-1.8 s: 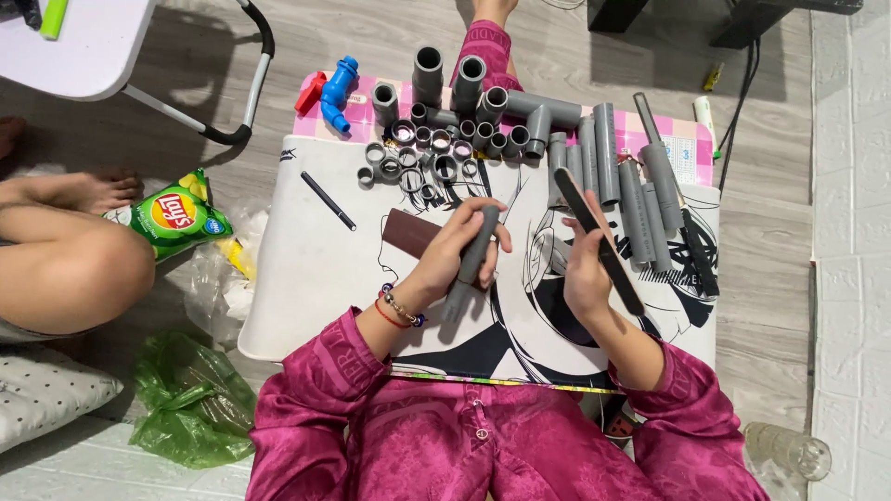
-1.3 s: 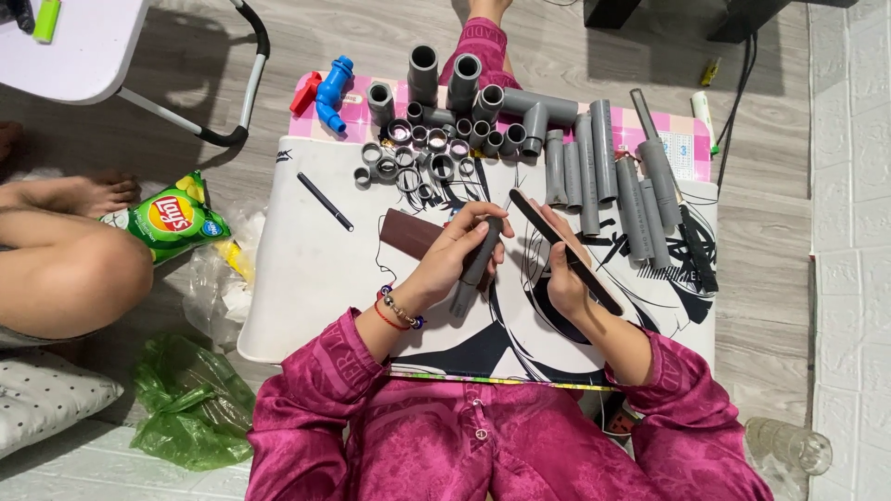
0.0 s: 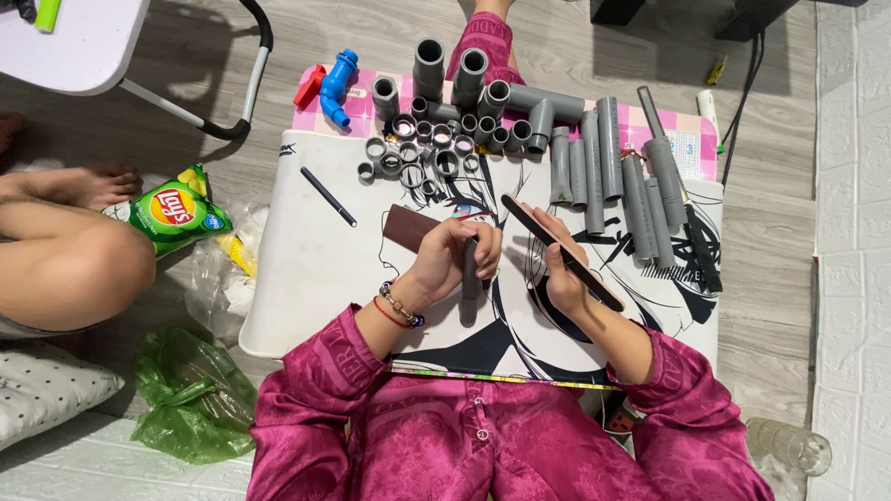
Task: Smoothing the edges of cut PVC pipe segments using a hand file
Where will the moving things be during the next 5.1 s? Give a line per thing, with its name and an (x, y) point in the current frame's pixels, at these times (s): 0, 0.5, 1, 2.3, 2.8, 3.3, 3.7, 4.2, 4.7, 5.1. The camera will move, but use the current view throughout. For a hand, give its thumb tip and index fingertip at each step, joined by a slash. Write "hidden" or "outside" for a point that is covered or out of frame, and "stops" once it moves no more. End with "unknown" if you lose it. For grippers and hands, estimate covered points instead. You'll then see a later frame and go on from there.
short gray PVC pipe: (471, 281) (471, 281) (469, 282) (468, 284) (467, 280) (467, 281) (469, 277) (468, 277) (436, 244) (232, 208)
flat dark hand file: (562, 253) (560, 254) (558, 254) (561, 250) (552, 256) (552, 256) (552, 256) (548, 256) stops
left hand: (471, 230)/(472, 256) (470, 234)/(469, 256) (471, 238)/(466, 257) (492, 221)/(502, 239) (486, 216)/(501, 237) (481, 209)/(499, 236) (477, 207)/(496, 229) (477, 215)/(495, 222) (418, 186)/(435, 151) (167, 203)/(91, 215)

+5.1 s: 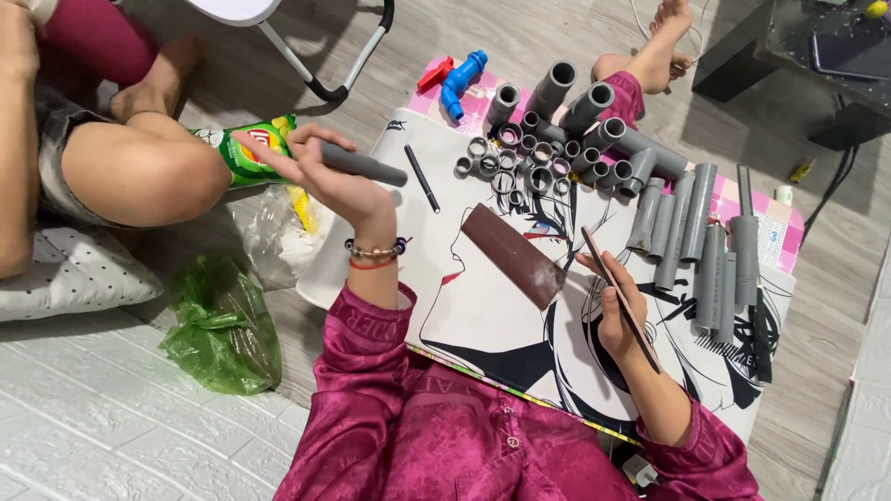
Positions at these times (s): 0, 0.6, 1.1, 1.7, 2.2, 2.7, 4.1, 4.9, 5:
short gray PVC pipe: (356, 164) (420, 177) (488, 221) (542, 291) (554, 283) (544, 299) (547, 306) stops
flat dark hand file: (621, 298) (623, 298) (623, 300) (621, 320) (631, 326) (648, 306) (643, 297) stops
left hand: (308, 142)/(239, 132) (404, 135)/(308, 109) (513, 177)/(527, 143) (585, 253)/(578, 276) (582, 246)/(579, 277) (569, 248)/(581, 281) (585, 275)/(593, 286) stops
right hand: (613, 287)/(603, 249) (614, 287)/(604, 247) (613, 288)/(604, 250) (584, 293)/(587, 271) (595, 290)/(588, 272) (625, 283)/(607, 266) (625, 294)/(602, 271) (623, 289)/(604, 272) (627, 290)/(610, 273)

